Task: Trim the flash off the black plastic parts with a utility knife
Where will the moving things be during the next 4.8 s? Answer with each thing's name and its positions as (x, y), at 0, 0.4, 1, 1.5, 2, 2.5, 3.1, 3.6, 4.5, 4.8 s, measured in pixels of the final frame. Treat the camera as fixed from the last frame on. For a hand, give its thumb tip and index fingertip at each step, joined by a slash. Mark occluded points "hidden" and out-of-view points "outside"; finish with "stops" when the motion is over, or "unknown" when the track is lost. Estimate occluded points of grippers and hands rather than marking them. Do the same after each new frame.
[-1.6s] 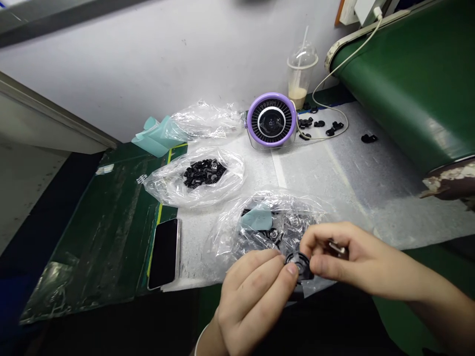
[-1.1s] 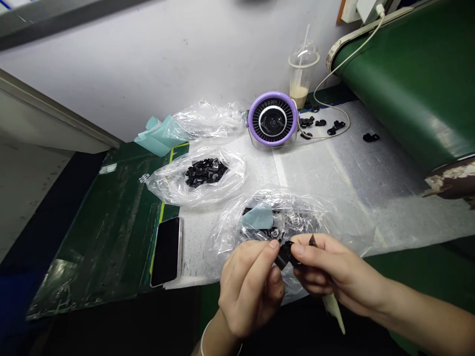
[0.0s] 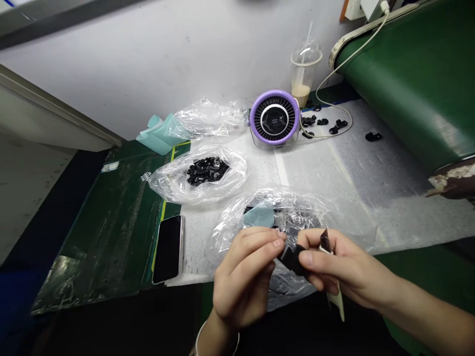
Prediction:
white utility knife: (332, 279) (319, 267) (323, 278) (329, 276) (330, 281) (308, 253) (331, 222) (337, 231) (393, 217) (365, 242)
black plastic part: (292, 256) (284, 247) (282, 258) (281, 268) (282, 273) (270, 259) hidden hidden hidden hidden
black plastic part: hidden hidden hidden hidden hidden hidden hidden hidden (270, 237) (265, 252)
left hand: (276, 264)/(290, 249) (266, 245)/(273, 232) (264, 260)/(274, 245) (260, 268)/(275, 265) (264, 279)/(270, 270) (265, 259)/(265, 247) (272, 223)/(279, 222) (280, 211)/(278, 205) (274, 244)/(280, 222) (274, 260)/(268, 248)
right hand: (290, 259)/(304, 269) (277, 256)/(298, 270) (287, 263)/(285, 273) (307, 260)/(278, 261) (308, 261)/(281, 269) (287, 259)/(273, 245) (322, 227)/(321, 224) (334, 231)/(335, 231) (356, 222)/(377, 203) (327, 254)/(335, 244)

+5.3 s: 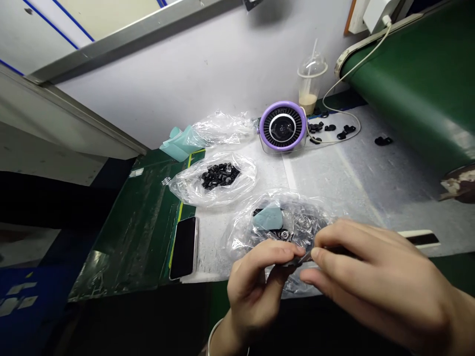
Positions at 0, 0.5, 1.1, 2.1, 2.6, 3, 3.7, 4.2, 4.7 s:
white utility knife: (379, 245) (382, 246) (384, 246) (389, 238) (398, 238) (395, 236) (400, 238) (371, 254) (395, 245)
black plastic part: (295, 260) (298, 261) (299, 258) (306, 257) (306, 251) (307, 251) (312, 260) (299, 260) (295, 264)
left hand: (289, 265)/(297, 259) (289, 266)/(297, 259) (290, 263)/(297, 256) (292, 267)/(302, 242) (295, 269)/(298, 238) (295, 268)/(302, 239) (302, 277)/(314, 247) (293, 273)/(300, 248) (286, 266)/(297, 257)
right hand: (314, 266)/(316, 279) (314, 264)/(309, 275) (316, 263)/(316, 278) (326, 268)/(335, 282) (329, 271)/(335, 285) (331, 275)/(339, 293) (336, 287)/(353, 312) (341, 270)/(341, 255) (359, 294)/(320, 277)

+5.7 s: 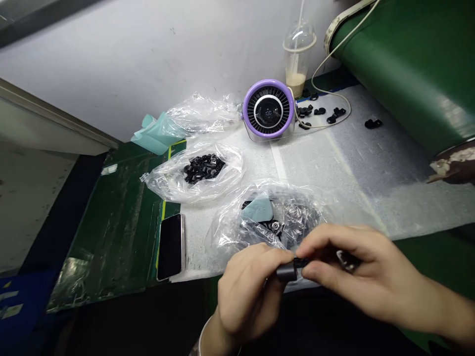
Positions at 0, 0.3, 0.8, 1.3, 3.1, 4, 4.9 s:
white utility knife: (347, 260) (336, 252) (337, 269) (340, 264) (384, 224) (326, 240) (376, 247)
black plastic part: (291, 268) (288, 257) (285, 257) (282, 260) hidden hidden hidden
black plastic part: hidden hidden hidden hidden (278, 229) (275, 262) (286, 265)
left hand: (284, 274)/(293, 261) (273, 262)/(283, 242) (271, 265)/(282, 248) (262, 266)/(279, 254) (271, 227)/(283, 226) (283, 269)/(285, 261) (284, 263)/(295, 258)
right hand: (303, 265)/(300, 262) (287, 259)/(300, 267) (297, 254)/(297, 266) (305, 264)/(285, 257) (356, 231)/(352, 213) (317, 243)/(300, 228) (305, 256)/(305, 272)

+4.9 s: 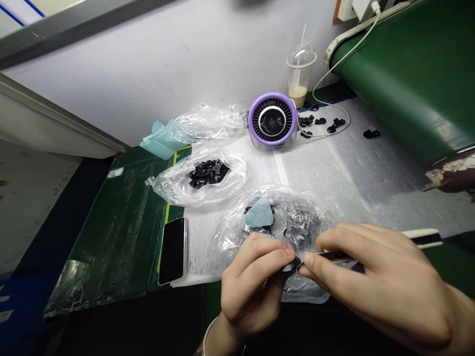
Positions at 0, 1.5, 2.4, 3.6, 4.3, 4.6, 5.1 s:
white utility knife: (375, 248) (360, 257) (366, 239) (390, 228) (361, 240) (350, 249) (377, 246)
black plastic part: (292, 265) (293, 259) (292, 250) (301, 257) (300, 257) (289, 260) (289, 263)
left hand: (290, 263)/(300, 258) (294, 259)/(302, 255) (286, 265)/(285, 236) (297, 275)/(303, 244) (289, 278)/(297, 247) (284, 261)/(294, 249) (278, 266)/(289, 254)
right hand: (309, 257)/(309, 272) (314, 280)/(308, 277) (316, 262)/(310, 267) (322, 268)/(332, 288) (321, 271)/(312, 257) (327, 253)/(310, 236) (347, 284)/(310, 268)

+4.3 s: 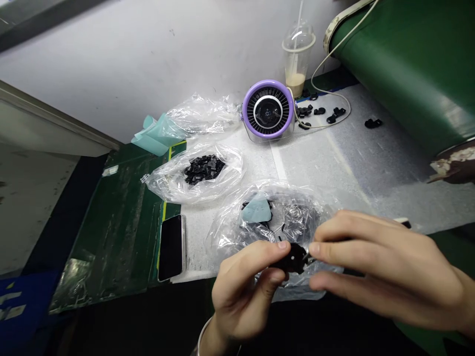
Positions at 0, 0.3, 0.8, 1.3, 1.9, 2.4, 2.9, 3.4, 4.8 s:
white utility knife: (360, 240) (349, 249) (377, 245) (365, 230) (341, 257) (333, 268) (354, 265) (347, 258) (469, 60)
black plastic part: (294, 258) (283, 260) (283, 263) (286, 279) (291, 256) (292, 259) (287, 264) (285, 256) hidden
black plastic part: hidden hidden hidden hidden hidden hidden hidden outside (441, 67)
left hand: (283, 280)/(290, 249) (278, 261)/(288, 249) (272, 266)/(283, 255) (276, 280)/(289, 269) (276, 256)/(283, 235) (278, 263)/(288, 251) (274, 271)/(283, 263) (275, 265)/(277, 257) unknown
right hand: (317, 272)/(307, 259) (324, 252)/(305, 235) (344, 284)/(306, 269) (332, 242)/(306, 240) (297, 258)/(307, 272) (314, 258)/(308, 274) (310, 270)/(299, 275) (305, 273)/(291, 263) (426, 84)/(437, 78)

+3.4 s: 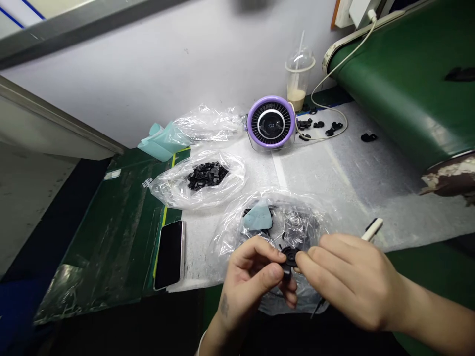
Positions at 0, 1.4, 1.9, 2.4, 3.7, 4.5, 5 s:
white utility knife: (347, 263) (450, 88) (332, 247) (327, 261) (337, 256) (326, 253) (340, 257)
black plastic part: (460, 74) (426, 93) (296, 255) (285, 266) (278, 275) (284, 260) (276, 285)
right hand: (308, 277)/(294, 268) (414, 106)/(424, 101) (308, 251)/(290, 233) (291, 265)/(317, 278) (315, 256)/(292, 249) (292, 258)/(314, 275) (299, 293)/(299, 262)

